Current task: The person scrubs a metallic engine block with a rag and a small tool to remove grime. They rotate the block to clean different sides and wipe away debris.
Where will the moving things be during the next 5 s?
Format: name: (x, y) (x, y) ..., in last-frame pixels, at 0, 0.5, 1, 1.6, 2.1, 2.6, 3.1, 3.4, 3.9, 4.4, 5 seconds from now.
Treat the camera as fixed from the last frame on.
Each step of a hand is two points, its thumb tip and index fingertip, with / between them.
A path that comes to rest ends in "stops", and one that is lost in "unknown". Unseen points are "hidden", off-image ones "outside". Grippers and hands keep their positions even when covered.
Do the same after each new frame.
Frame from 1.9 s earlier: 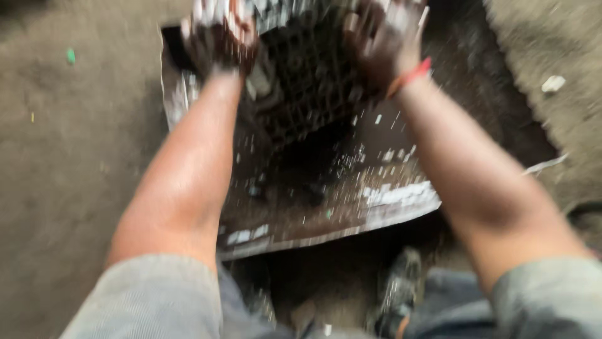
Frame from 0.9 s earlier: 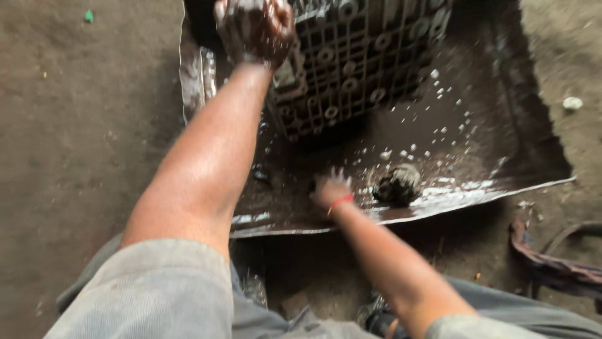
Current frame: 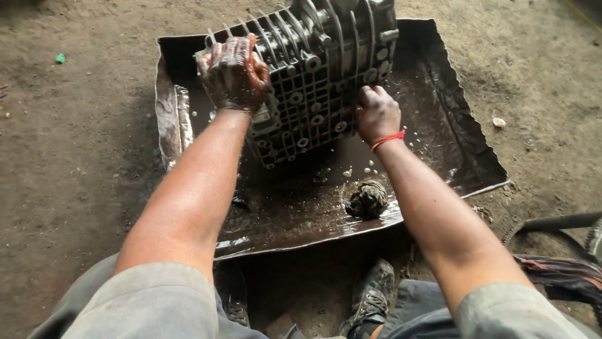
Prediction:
ribbed metal engine block: (310, 75) (308, 76) (306, 74) (310, 78) (309, 80) (303, 78) (304, 77) (302, 77) (308, 80) (299, 85) (304, 75)
black folded scrubbing sheet: (357, 105) (314, 87) (336, 108) (341, 90) (332, 65) (362, 105) (362, 55) (350, 94) (356, 58) (367, 124) (402, 142)
left hand: (251, 61)/(252, 37) (252, 63)/(251, 37) (250, 61)/(250, 40) (250, 64)/(253, 38) (251, 64)/(256, 42) (246, 63)/(248, 40) (245, 66)/(248, 42) (244, 66)/(247, 43) (246, 70)/(252, 47) (242, 69)/(246, 46) (237, 60)/(241, 36)
right hand: (354, 109)/(362, 94) (352, 111)/(362, 96) (347, 104)/(344, 106) (350, 103)/(351, 102) (352, 107)/(358, 103) (374, 108)/(376, 113) (368, 100)/(367, 97) (353, 105)/(349, 105) (363, 110)/(364, 100) (371, 137)/(374, 140) (362, 150)/(364, 147)

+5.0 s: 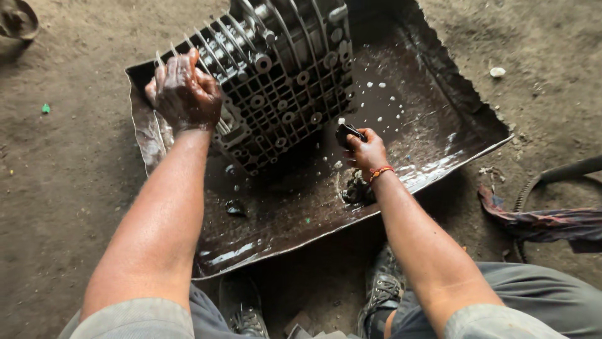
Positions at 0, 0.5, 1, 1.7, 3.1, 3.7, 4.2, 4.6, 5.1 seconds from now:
ribbed metal engine block: (268, 75) (270, 79) (268, 86) (273, 91) (279, 75) (278, 74) (275, 86) (276, 77) (279, 82)
black folded scrubbing sheet: (348, 136) (346, 120) (339, 108) (311, 158) (304, 133) (297, 129) (295, 132) (305, 139) (280, 138)
left hand: (197, 75)/(195, 52) (200, 77)/(197, 51) (205, 79)/(199, 56) (204, 77)/(201, 68) (222, 86)/(216, 62) (222, 84)/(217, 60) (217, 87)/(214, 62) (220, 82)/(217, 59) (216, 88)/(218, 65)
right hand: (349, 136)/(352, 133) (349, 125)/(349, 111) (335, 114)/(337, 106) (309, 161)/(312, 156) (300, 136)/(303, 130) (301, 139)/(298, 132) (304, 147)/(293, 139) (302, 138)/(305, 137) (275, 148)/(276, 140)

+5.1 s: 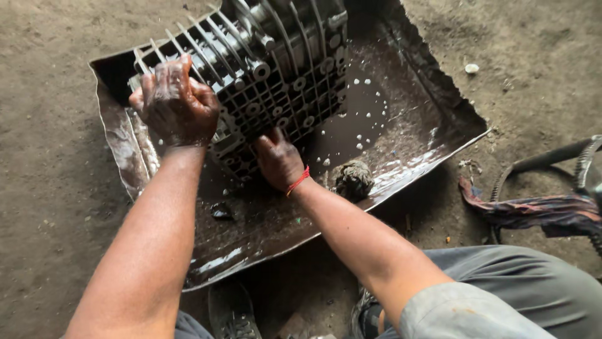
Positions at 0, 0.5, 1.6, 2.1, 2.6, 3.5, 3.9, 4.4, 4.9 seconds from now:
ribbed metal engine block: (259, 80) (260, 93) (257, 97) hidden hidden (272, 67) (271, 85) (265, 83) (259, 78)
black folded scrubbing sheet: (263, 139) (283, 164) (248, 148) (229, 129) (236, 152) (365, 37) (370, 76) (366, 80) (357, 75)
left hand: (186, 90)/(186, 63) (182, 76)/(177, 57) (185, 72)/(182, 81) unknown
right hand: (258, 150)/(259, 142) (279, 168)/(284, 158) (252, 162)/(255, 158) (237, 142)/(240, 128) (241, 163)/(245, 153) (366, 33)/(365, 27) (372, 74)/(370, 70) (372, 74)/(377, 63) (361, 74)/(360, 73)

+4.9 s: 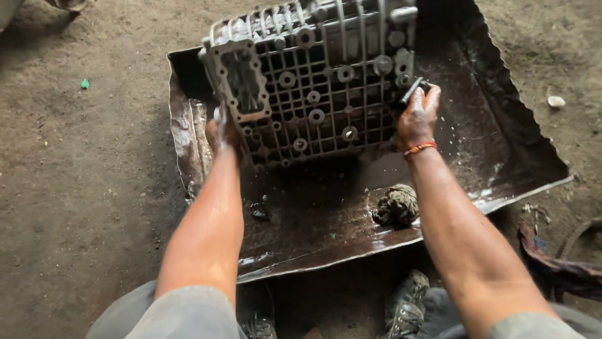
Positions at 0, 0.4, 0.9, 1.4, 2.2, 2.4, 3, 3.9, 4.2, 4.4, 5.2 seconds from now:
ribbed metal engine block: (315, 80) (318, 105) (324, 138) (320, 132) (279, 106) (271, 93) (293, 113) (327, 171) stops
black folded scrubbing sheet: (414, 90) (410, 96) (407, 101) (423, 105) (296, 101) (300, 97) (310, 98) (366, 150) (376, 158) (366, 164) (354, 174)
left hand: (224, 101)/(232, 121) (234, 117)/(234, 131) (243, 137)/(243, 156) (260, 127)/(244, 134) (287, 119)/(264, 100) (288, 117)/(265, 99) (295, 118)/(268, 98) (355, 159)/(349, 143) (338, 164)/(335, 162) (339, 166)/(328, 167) (337, 168)/(323, 164)
right hand: (419, 90)/(417, 88) (418, 93)/(422, 92) (412, 101)/(420, 100) (420, 104)/(425, 99) (296, 105)/(299, 99) (297, 81)/(302, 73) (313, 104)/(314, 98) (375, 156)/(371, 148) (388, 158)/(394, 144) (376, 163)/(376, 151) (364, 165)/(360, 168)

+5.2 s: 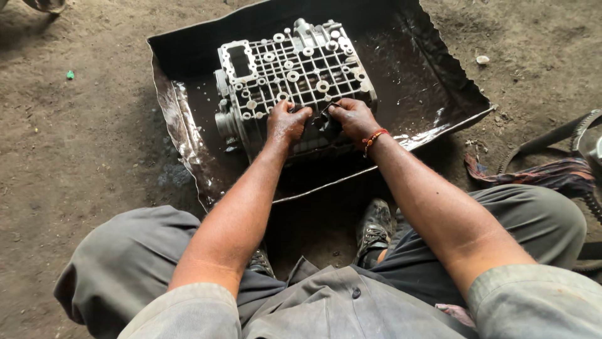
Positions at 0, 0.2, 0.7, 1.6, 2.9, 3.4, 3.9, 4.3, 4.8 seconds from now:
left hand: (308, 113)/(297, 113) (299, 117)/(292, 107) (322, 121)/(312, 117) (322, 126)/(317, 117) (317, 132)/(306, 124) (318, 128)/(310, 114) (318, 127)/(305, 120) (308, 123)/(300, 120) (308, 107)/(314, 109)
right hand: (330, 108)/(327, 113) (332, 110)/(328, 115) (331, 113)/(331, 106) (329, 111)/(328, 104) (328, 125)/(329, 116) (328, 122)/(330, 121) (331, 117)/(334, 114) (315, 123)/(320, 118) (322, 121)/(327, 103)

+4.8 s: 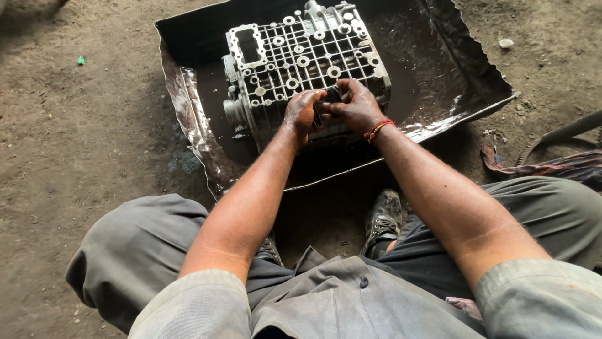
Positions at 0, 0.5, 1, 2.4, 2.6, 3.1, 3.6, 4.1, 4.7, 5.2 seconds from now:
ribbed metal engine block: (305, 75) (302, 74) (293, 66) stops
black folded scrubbing sheet: (333, 96) (353, 93) (336, 69) (329, 54) (331, 54) (342, 42) (336, 56) (332, 58) (328, 42) (314, 57)
small black scrap of scrubbing sheet: (317, 115) (225, 68) (257, 63) (263, 62) (265, 63) (264, 64) (265, 65) (260, 62) stops
left hand: (317, 92)/(323, 95) (244, 52)/(240, 61) (263, 57)/(260, 59) (268, 58)/(259, 61) (269, 60)/(259, 62) (268, 61)/(259, 64) (270, 60)/(259, 63) (266, 60)/(256, 61) stops
right hand: (331, 108)/(337, 87) (347, 98)/(349, 92) (332, 75)/(336, 68) (333, 54)/(331, 48) (334, 55)/(334, 51) (340, 47)/(343, 41) (337, 50)/(339, 47) (334, 53)/(336, 49) (330, 47)/(328, 40) (317, 57)/(318, 54)

